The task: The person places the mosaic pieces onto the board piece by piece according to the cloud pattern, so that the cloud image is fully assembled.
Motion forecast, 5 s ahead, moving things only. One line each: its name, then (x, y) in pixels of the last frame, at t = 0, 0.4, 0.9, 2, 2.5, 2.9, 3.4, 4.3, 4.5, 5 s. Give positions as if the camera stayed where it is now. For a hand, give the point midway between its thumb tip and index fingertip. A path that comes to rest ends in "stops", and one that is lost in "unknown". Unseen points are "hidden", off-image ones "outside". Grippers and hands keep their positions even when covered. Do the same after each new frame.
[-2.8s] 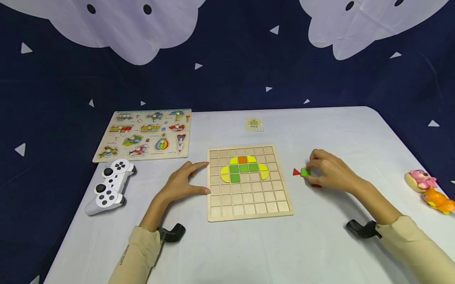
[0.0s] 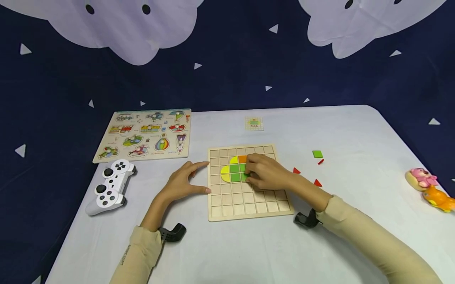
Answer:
green square tile: (317, 154) (317, 154) (317, 154) (318, 154) (318, 155) (318, 155) (316, 155) (269, 169) (262, 171) (257, 176)
right hand: (247, 180) (262, 167) (304, 151) (320, 156) (320, 157) (319, 157) (318, 157) (271, 170) (265, 173) (258, 177)

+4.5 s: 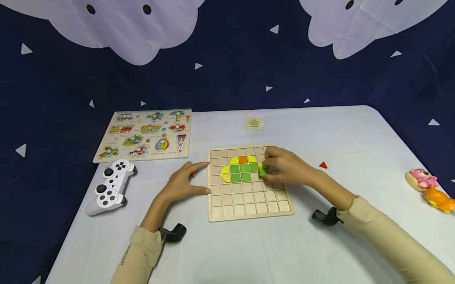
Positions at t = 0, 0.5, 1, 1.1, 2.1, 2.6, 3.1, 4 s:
red triangle tile: hidden hidden hidden hidden (295, 171) (296, 171) (285, 171) (251, 180)
right hand: (265, 173) (259, 177) (257, 177) (260, 174) (297, 173) (298, 173) (286, 173) (252, 182)

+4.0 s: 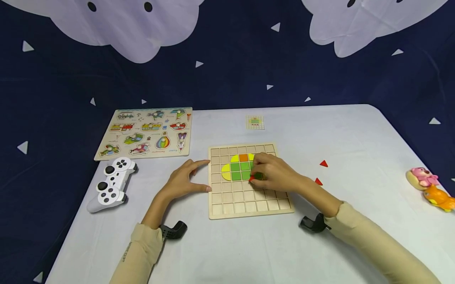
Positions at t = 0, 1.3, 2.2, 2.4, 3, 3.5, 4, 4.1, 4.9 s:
red triangle tile: (252, 178) (237, 188) stops
red triangle tile: (318, 181) (318, 181) hidden hidden (317, 181) (316, 182) (305, 179) (303, 179) (276, 177)
right hand: (252, 180) (237, 189) (283, 181) (297, 178) (316, 183) (318, 183) (308, 181) (305, 181) (277, 180)

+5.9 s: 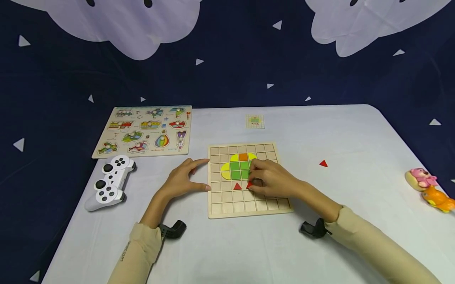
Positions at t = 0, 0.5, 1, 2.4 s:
right hand: (251, 186) (248, 187) (249, 187) (319, 165)

